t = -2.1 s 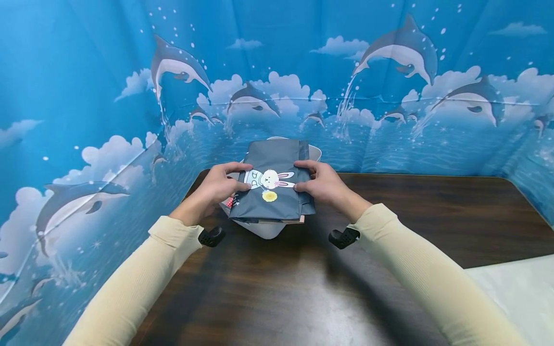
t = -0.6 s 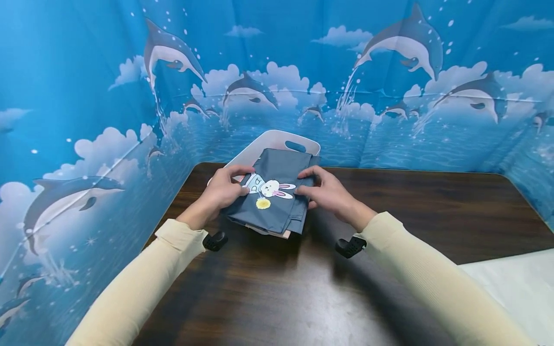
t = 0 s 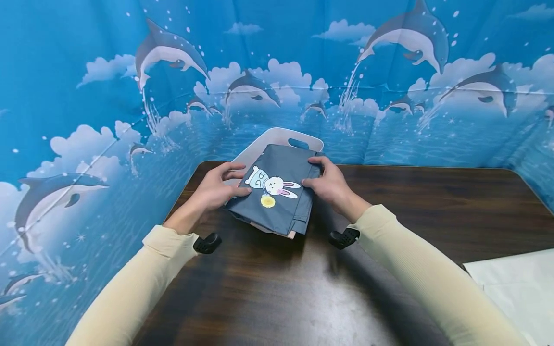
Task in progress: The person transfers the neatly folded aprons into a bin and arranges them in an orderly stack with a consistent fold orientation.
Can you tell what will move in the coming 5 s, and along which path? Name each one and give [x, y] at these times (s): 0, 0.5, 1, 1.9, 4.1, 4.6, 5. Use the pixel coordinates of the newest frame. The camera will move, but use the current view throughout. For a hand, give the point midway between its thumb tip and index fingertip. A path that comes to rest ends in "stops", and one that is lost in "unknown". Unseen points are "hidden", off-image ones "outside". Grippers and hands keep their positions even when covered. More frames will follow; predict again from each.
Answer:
folded gray apron with bunny print: [277, 188] [276, 186] [276, 185] [269, 145] [269, 186] stops
left hand: [240, 176] [237, 178] [235, 179] [225, 141] [340, 208] [372, 230] [381, 241]
right hand: [300, 169] [303, 171] [305, 175] [297, 130] unknown

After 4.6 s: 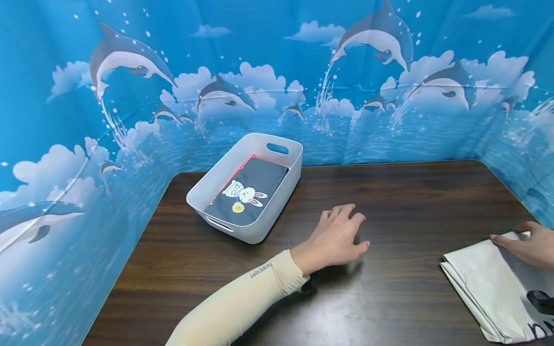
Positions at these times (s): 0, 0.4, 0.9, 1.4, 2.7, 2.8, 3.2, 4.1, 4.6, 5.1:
folded cream apron with black lettering: hidden hidden [428, 263] [398, 258] [388, 258] [388, 257] [388, 257] [356, 239] stops
left hand: [359, 229] [367, 239] [358, 239] [350, 249] [355, 262] [351, 254] [344, 250] [320, 228] stops

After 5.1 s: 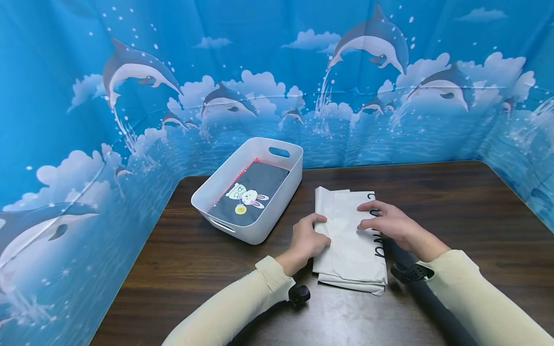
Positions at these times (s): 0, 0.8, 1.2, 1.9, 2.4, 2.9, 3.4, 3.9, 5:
folded cream apron with black lettering: [350, 238] [350, 238] [349, 238] [344, 220] [336, 191] [332, 172] [322, 172] [302, 174] [282, 193]
left hand: [320, 231] [318, 228] [318, 226] [313, 206] [304, 177] [299, 158] [290, 157] [270, 161] [247, 189]
right hand: [349, 219] [345, 220] [349, 225] [347, 207] [340, 178] [336, 158] [327, 157] [306, 160] [288, 180]

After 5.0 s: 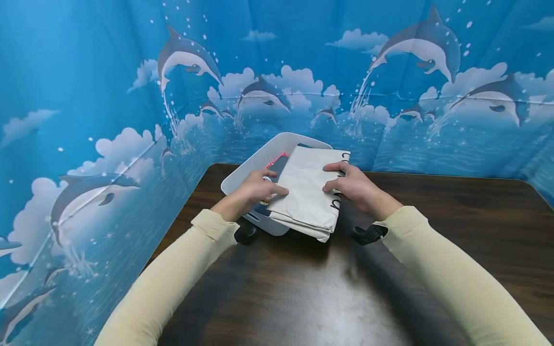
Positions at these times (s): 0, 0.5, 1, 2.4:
right hand: [317, 179] [314, 176] [320, 168] unknown

